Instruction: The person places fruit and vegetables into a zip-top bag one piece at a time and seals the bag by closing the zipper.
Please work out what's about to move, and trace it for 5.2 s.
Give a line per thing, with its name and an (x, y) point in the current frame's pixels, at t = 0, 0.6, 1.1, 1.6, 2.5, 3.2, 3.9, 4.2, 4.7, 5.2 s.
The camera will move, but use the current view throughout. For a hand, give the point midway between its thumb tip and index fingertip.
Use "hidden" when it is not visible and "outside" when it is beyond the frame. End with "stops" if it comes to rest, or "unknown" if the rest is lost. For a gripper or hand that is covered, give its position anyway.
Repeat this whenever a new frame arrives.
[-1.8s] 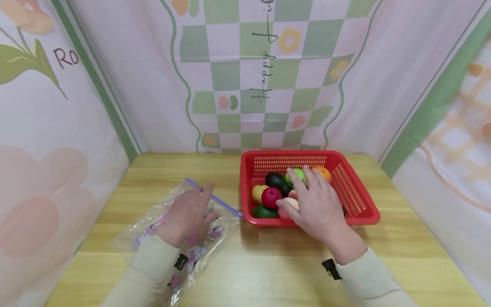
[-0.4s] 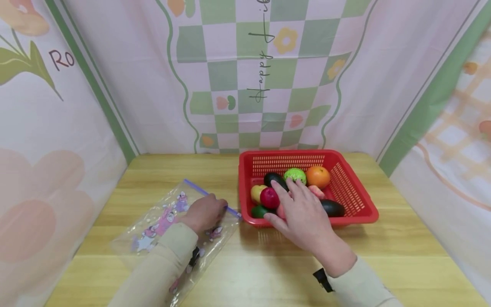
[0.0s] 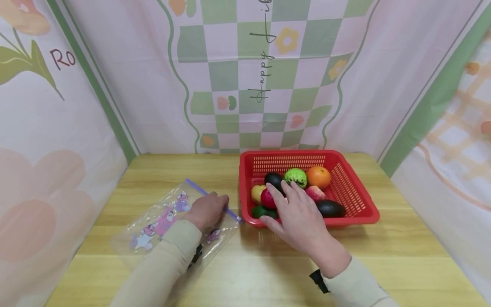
clear zip-top bag with purple zipper: (177, 235) (176, 237) (175, 237) (177, 239) (184, 241) (193, 242) (200, 242) stops
left hand: (234, 208) (230, 207) (227, 205) (225, 204) (231, 213) (238, 225) (226, 226) (220, 228) (214, 232) (204, 229)
right hand: (275, 201) (267, 204) (262, 206) (258, 204) (251, 205) (237, 208) (247, 205) (251, 202) (254, 200) (250, 207)

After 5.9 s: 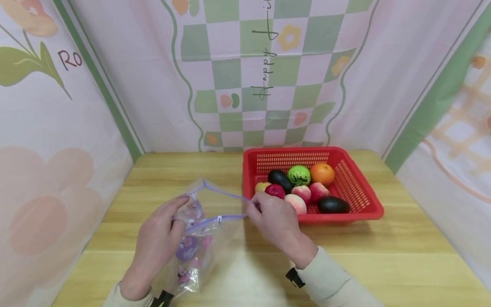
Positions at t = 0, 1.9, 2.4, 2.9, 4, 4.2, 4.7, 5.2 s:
clear zip-top bag with purple zipper: (201, 236) (209, 235) (209, 234) (209, 234) (210, 233) stops
dark avocado: (333, 206) (333, 206) (331, 205) (329, 205) (328, 182) (323, 178) (298, 173) (258, 185)
left hand: (194, 208) (209, 205) (209, 205) (210, 204) (212, 202) (213, 202) (216, 201) (219, 201)
right hand: (260, 207) (332, 196) unknown

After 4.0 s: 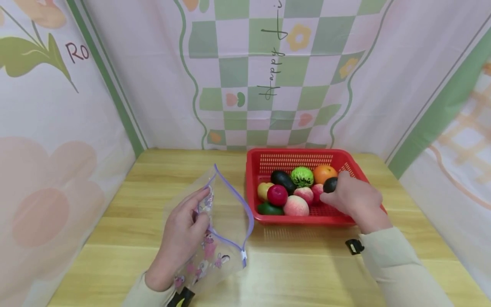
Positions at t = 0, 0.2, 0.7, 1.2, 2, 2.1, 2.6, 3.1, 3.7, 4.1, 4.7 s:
dark avocado: (335, 186) (329, 182) (307, 178) (267, 189) (241, 212) (240, 213) (240, 220) (217, 248) (210, 247) stops
left hand: (216, 202) (217, 201) (220, 201) (223, 200) (226, 200) (227, 201) (229, 201) (228, 202) stops
right hand: (341, 194) (337, 189) (311, 182) (273, 190) (250, 213) (250, 215) (251, 224) (250, 227) (255, 213) (283, 184) (303, 193)

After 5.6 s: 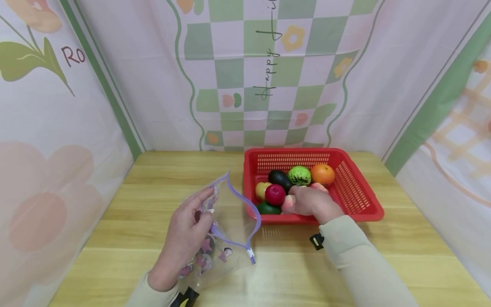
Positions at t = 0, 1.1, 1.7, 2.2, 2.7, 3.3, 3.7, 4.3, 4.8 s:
pale pink peach: (291, 204) (299, 200) (305, 194) (307, 185) (291, 181) (251, 199) (237, 211) (237, 218) (213, 258)
right hand: (299, 204) (305, 202) (310, 194) (310, 186) (295, 182) (257, 200) (245, 209) (245, 216) (251, 214)

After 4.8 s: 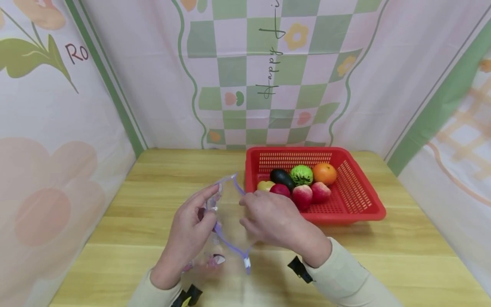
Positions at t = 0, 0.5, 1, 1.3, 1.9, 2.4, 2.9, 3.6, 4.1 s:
right hand: (253, 212) (250, 203) (258, 196) (270, 182) (280, 181) (274, 199) (277, 210) (277, 210) (271, 208)

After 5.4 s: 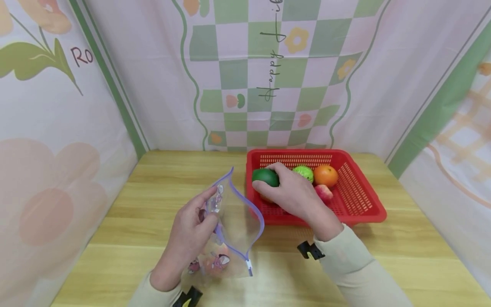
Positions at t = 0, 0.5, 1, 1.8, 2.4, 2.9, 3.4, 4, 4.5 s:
green lime: (265, 179) (245, 196) (242, 213) (241, 219) (225, 227) stops
right hand: (271, 179) (250, 196) (249, 211) (253, 220) (252, 217) (260, 193) (278, 170) (280, 177) (278, 188)

